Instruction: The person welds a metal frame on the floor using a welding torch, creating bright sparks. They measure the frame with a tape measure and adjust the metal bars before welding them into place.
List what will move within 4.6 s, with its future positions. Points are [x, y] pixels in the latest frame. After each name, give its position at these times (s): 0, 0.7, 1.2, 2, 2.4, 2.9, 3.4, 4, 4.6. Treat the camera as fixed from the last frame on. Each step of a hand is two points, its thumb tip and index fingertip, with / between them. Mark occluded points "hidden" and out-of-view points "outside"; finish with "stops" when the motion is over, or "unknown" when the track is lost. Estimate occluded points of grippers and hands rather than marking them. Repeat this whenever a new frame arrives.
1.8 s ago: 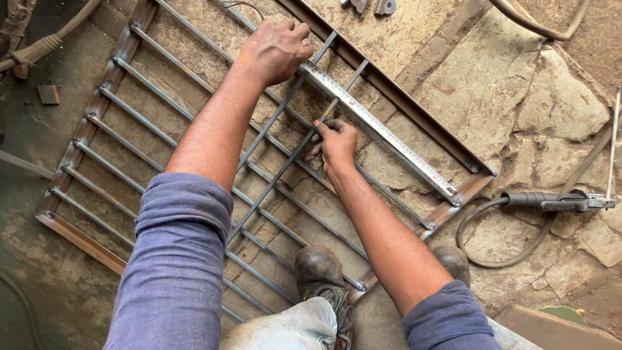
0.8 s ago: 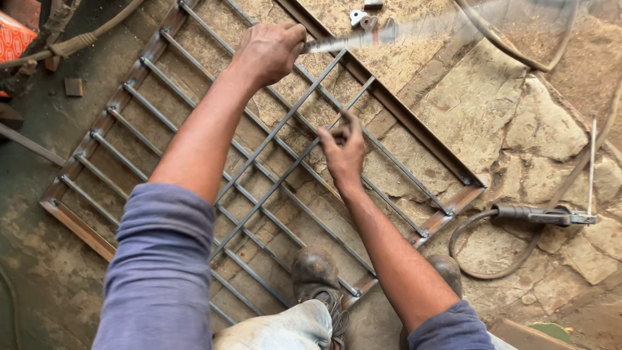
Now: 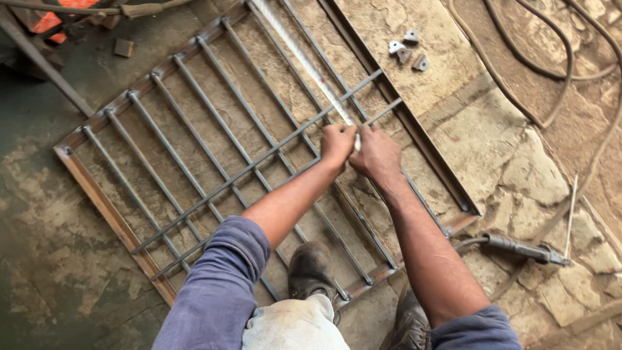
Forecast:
tape measure: [326, 89] [366, 89] [369, 93] [440, 126] [438, 159] [442, 164] [442, 165] [415, 114] [373, 88]
steel cross bar: [260, 161] [264, 167] [266, 170] [267, 170] [264, 170] [265, 171] [268, 169] [265, 172] [275, 174]
left hand: [354, 129]/[354, 138] [336, 120]/[323, 103] [331, 120]/[326, 119] [330, 121]/[325, 120] [330, 122]/[326, 121] [331, 122]/[327, 120] [334, 122]/[329, 120] stops
right hand: [354, 150]/[364, 133] [401, 131]/[403, 125] [395, 131]/[402, 128] [477, 179]/[473, 167] [508, 237]/[509, 223] [509, 238]/[511, 226] [506, 239]/[505, 228] [461, 172]/[463, 160] [409, 116]/[410, 112]

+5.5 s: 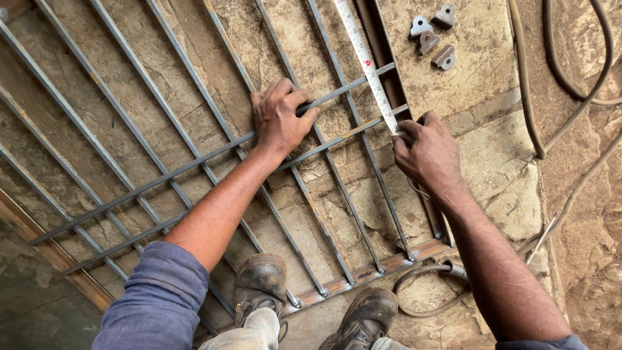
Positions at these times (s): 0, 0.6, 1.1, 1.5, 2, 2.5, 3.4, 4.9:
tape measure: [376, 87] [283, 122] [107, 207] [87, 213] [97, 210] [107, 211] [106, 214] [287, 246]
welding electrode holder with cable: [457, 270] [457, 270] hidden hidden hidden hidden hidden [465, 296]
steel cross bar: [222, 150] [190, 165] [190, 165] [188, 158] [207, 149] [214, 145] [207, 133] [207, 133]
left hand: [317, 111]/[308, 103] [287, 154]/[278, 147] [129, 225]/[135, 220] [110, 246]/[114, 243] [112, 238]/[116, 235] [118, 227]/[113, 232] [118, 226]/[131, 233] [310, 196]/[304, 185]
right hand: [399, 138]/[404, 126] [312, 170]/[314, 152] [129, 218]/[107, 194] [126, 201]/[104, 185] [136, 189]/[128, 180] [128, 187]/[130, 179] [125, 200]/[101, 178] [497, 282]/[481, 261]

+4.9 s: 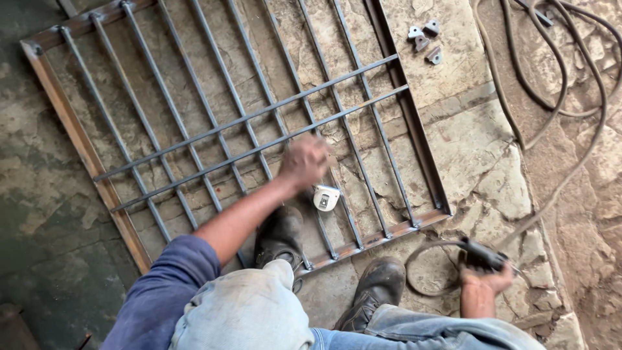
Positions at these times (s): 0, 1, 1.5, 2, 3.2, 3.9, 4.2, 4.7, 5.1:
welding electrode holder with cable: [483, 256] [449, 100] [446, 104] [448, 93] [446, 95] [396, 100] [195, 139] [64, 225] [66, 224]
steel cross bar: [251, 117] [233, 113] [232, 111] [231, 113] [253, 148] stops
left hand: [335, 159]/[329, 153] [296, 90]/[289, 90] [294, 86]/[289, 86] [291, 86]/[285, 90] [274, 100]/[268, 90] [222, 145]/[179, 123] [223, 155]/[181, 134] [206, 159]/[162, 137] [202, 160]/[159, 137]
right hand: [512, 257]/[494, 245] [425, 137]/[458, 100] [424, 139]/[454, 105] [423, 130]/[456, 95] [421, 132]/[451, 98] [393, 129]/[402, 101] [240, 166]/[235, 117] [142, 228]/[109, 190] [143, 225]/[108, 189]

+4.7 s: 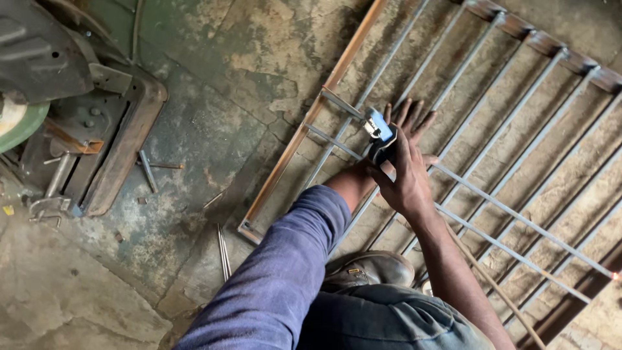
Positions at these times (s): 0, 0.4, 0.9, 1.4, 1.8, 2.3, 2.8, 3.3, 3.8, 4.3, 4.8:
tape measure: [460, 296] [460, 296] [460, 296] [460, 296] [460, 296] [460, 296] [460, 296] [460, 296] [435, 313] [478, 349] [464, 312]
welding electrode holder with cable: [381, 138] [375, 137] [372, 136] [370, 146] [369, 145] [403, 146] outside outside outside outside outside
left hand: [435, 163]/[434, 111] [433, 160]/[432, 108] [432, 160]/[430, 110] [429, 166]/[425, 115] [429, 169]/[424, 118] [429, 172]/[426, 121] [433, 169]/[437, 116] [460, 286]/[493, 249] [423, 315]/[442, 324] [466, 344]/[485, 339] [498, 245]/[503, 241]
right hand: [370, 170]/[398, 126] [366, 164]/[391, 120] [366, 167]/[384, 118] [368, 174]/[366, 135] [364, 174]/[379, 126] [384, 179]/[408, 136] outside outside outside outside/[487, 340] outside

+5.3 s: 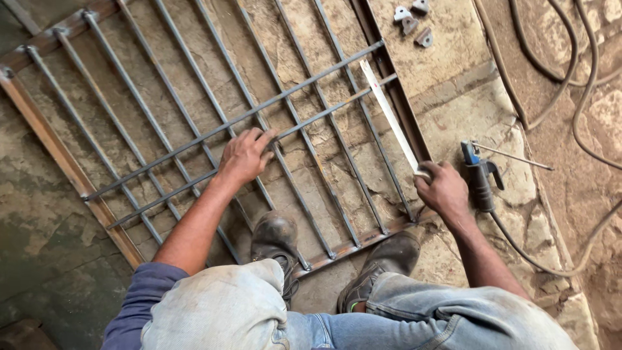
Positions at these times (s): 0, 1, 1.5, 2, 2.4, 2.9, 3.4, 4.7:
tape measure: [398, 131] [392, 129] [389, 126] [386, 126] [385, 124] [366, 154] [389, 126] [372, 111]
left hand: [272, 155]/[274, 129] [268, 148]/[268, 137] [266, 146]/[265, 138] [264, 145]/[262, 138] [269, 145]/[263, 131] [368, 131]/[368, 140] [353, 100]/[342, 98] [342, 32]/[322, 29]
right hand: [420, 179]/[423, 167] [414, 175]/[418, 163] [412, 173]/[417, 160] [409, 174]/[414, 161] [406, 175]/[411, 162] [366, 176]/[381, 129] [437, 160]/[434, 146] [418, 199]/[419, 198]

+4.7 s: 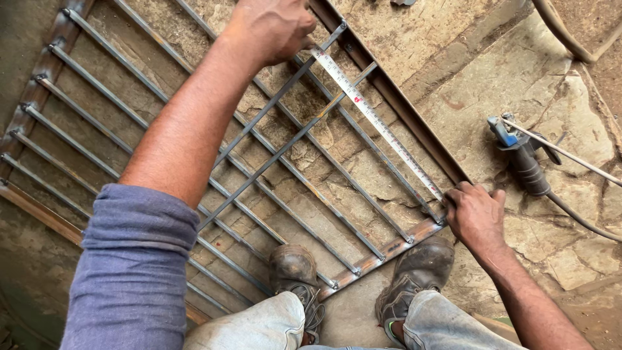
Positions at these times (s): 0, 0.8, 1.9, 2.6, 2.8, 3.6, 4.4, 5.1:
tape measure: [369, 115] [373, 151] [383, 150] [378, 153] [378, 154] [383, 161] [384, 162] [225, 202]
steel cross bar: [267, 163] [267, 163] [246, 194] [246, 191] [246, 190] [247, 192] [244, 194] [244, 169]
left hand: [303, 30]/[277, 35] [345, 161]/[341, 157] [312, 153]/[299, 147] [304, 148]/[297, 149] [304, 149]/[297, 152] [307, 149]/[299, 150] [309, 158]/[293, 144] [257, 202]/[264, 195]
right hand: [447, 204]/[449, 199] [434, 215]/[481, 201] [415, 198]/[419, 182] [410, 204]/[410, 190] [408, 204]/[412, 189] [410, 203]/[407, 192] [413, 204]/[410, 194] [257, 236]/[250, 223]

